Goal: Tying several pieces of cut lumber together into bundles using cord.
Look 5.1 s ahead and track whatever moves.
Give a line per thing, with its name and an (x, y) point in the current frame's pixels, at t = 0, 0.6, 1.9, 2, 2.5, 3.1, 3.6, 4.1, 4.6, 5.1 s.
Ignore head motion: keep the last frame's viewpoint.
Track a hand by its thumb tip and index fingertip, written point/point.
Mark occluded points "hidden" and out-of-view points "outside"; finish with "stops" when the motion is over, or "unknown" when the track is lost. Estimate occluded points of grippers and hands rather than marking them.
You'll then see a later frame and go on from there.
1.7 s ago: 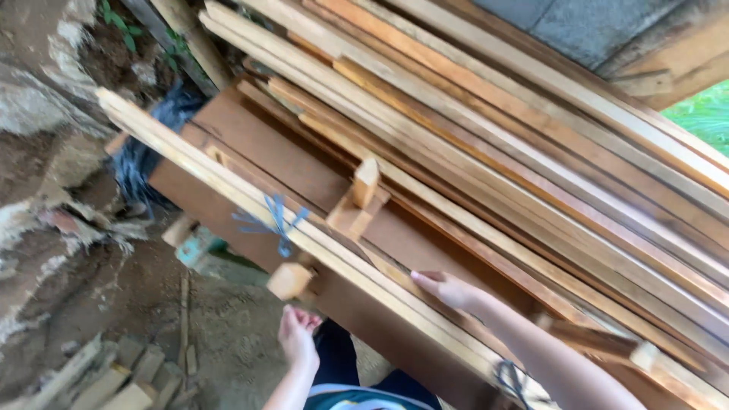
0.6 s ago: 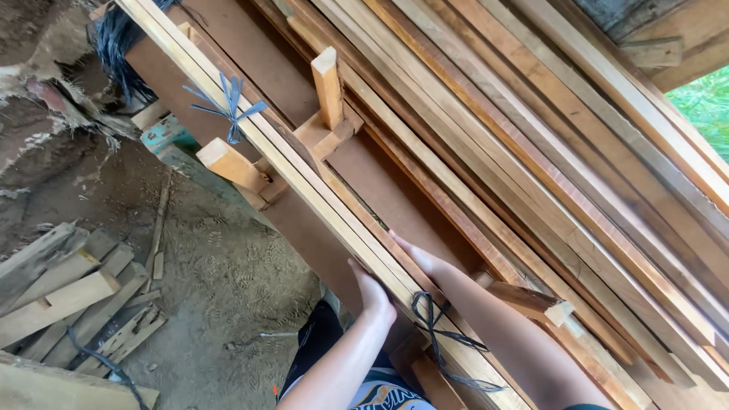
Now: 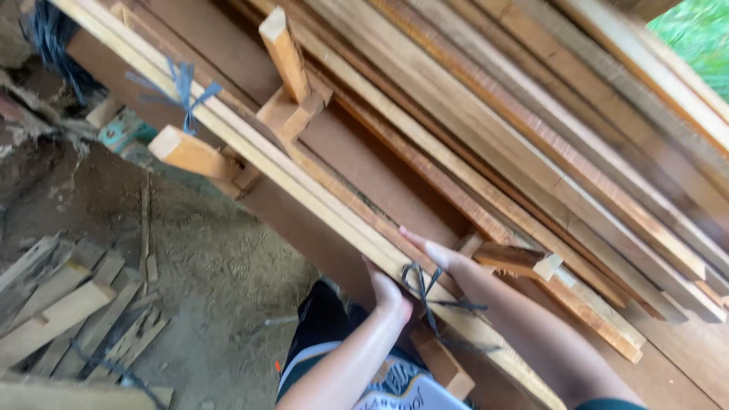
bundle of wooden slats tied with dark cord: (308, 192) (303, 179) (324, 169) (319, 163) (318, 168) (322, 167) (322, 165) (325, 161) (316, 168) (315, 163)
left hand: (363, 256)/(390, 259) (306, 220)/(332, 225) (317, 172)/(323, 190) (315, 177)/(318, 208) (431, 217)/(426, 196) (426, 228)/(408, 202) (411, 229)/(425, 196) (303, 175)/(295, 199) (281, 149)/(304, 170) (288, 141)/(299, 158)
right hand: (409, 234)/(405, 258) (388, 193)/(392, 202) (376, 188)/(382, 185) (364, 211)/(360, 216) (442, 264)/(416, 250) (452, 255)/(428, 236) (449, 248)/(420, 228) (364, 182)/(385, 177) (333, 162)/(364, 178) (332, 157)/(364, 166)

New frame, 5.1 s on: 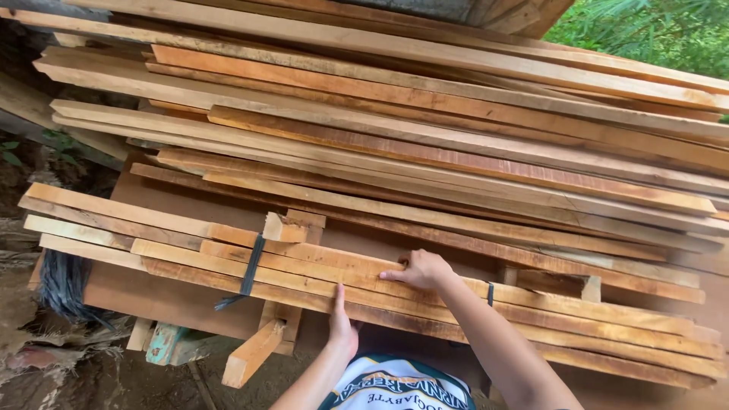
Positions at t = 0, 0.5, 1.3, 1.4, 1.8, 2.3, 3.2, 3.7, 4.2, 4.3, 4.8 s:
bundle of wooden slats tied with dark cord: (366, 289) (362, 292) (367, 286) (367, 286) (367, 287) (373, 283) (377, 279) (379, 292) (366, 314) (362, 320) (369, 329)
left hand: (337, 285)/(345, 286) (339, 279)/(343, 296) (390, 336)/(392, 311) (401, 335)/(406, 293) (375, 316)/(407, 286) (405, 295)/(397, 254) (395, 277)/(376, 258) (393, 304)/(378, 261) (369, 335)/(360, 289) (363, 344)/(360, 302) (385, 327)/(361, 305)
right hand: (379, 279)/(403, 264) (394, 336)/(407, 285) (450, 341)/(438, 344) (473, 329)/(460, 330) (488, 307)/(467, 316) (455, 303)/(460, 294) (439, 282)/(454, 268) (445, 317)/(465, 280) (432, 353)/(459, 310) (430, 360)/(457, 321) (435, 363)/(458, 337)

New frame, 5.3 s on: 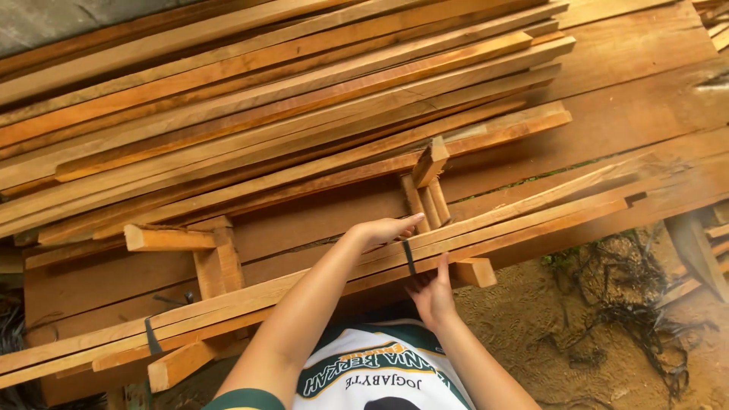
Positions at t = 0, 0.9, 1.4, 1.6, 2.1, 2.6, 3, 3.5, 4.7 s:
bundle of wooden slats tied with dark cord: (285, 295) (278, 295) (267, 289) (276, 291) (281, 290) (273, 296) (275, 291) (287, 290) (284, 290)
left hand: (420, 213)/(409, 230) (427, 221)/(403, 235) (319, 270)/(333, 271) (273, 311)/(296, 320) (192, 304)/(234, 295) (211, 310)/(246, 288) (210, 308)/(247, 287) (203, 301)/(231, 301) (215, 315)/(253, 297)
right hand: (452, 236)/(424, 255) (436, 216)/(417, 249) (346, 274)/(345, 259) (297, 268)/(307, 242) (233, 290)/(263, 286) (224, 300)/(248, 300) (226, 296)/(252, 293) (294, 236)/(312, 239) (303, 260)/(330, 267)

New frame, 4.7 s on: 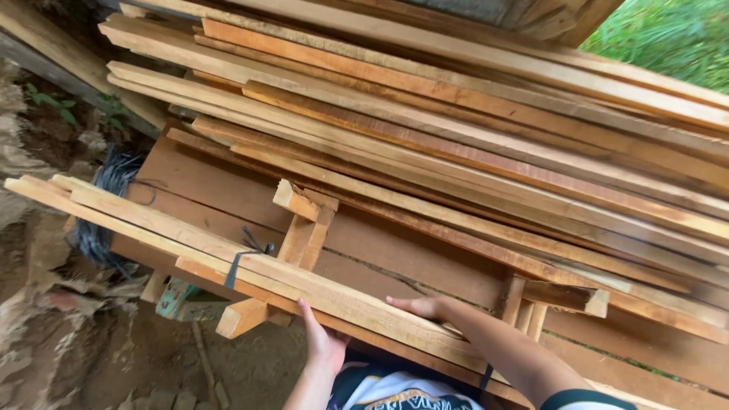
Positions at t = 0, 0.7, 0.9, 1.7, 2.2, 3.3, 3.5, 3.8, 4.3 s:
bundle of wooden slats tied with dark cord: (355, 313) (368, 288) (364, 285) (371, 286) (377, 285) (381, 280) (384, 282) (380, 287) (374, 285)
left hand: (297, 304)/(324, 299) (324, 284)/(342, 279) (315, 297)/(337, 285) (317, 283)/(331, 286) (327, 278)/(337, 286) (332, 265)/(329, 283) (353, 274)/(341, 288) (419, 344)/(404, 289) (418, 334)/(427, 281)
right hand: (387, 298)/(395, 311) (402, 269)/(424, 286) (399, 277)/(427, 290) (399, 280)/(427, 277) (451, 317)/(439, 327) (499, 322)/(483, 316) (481, 332)/(461, 335) (453, 309)/(463, 300) (449, 259)/(461, 277)

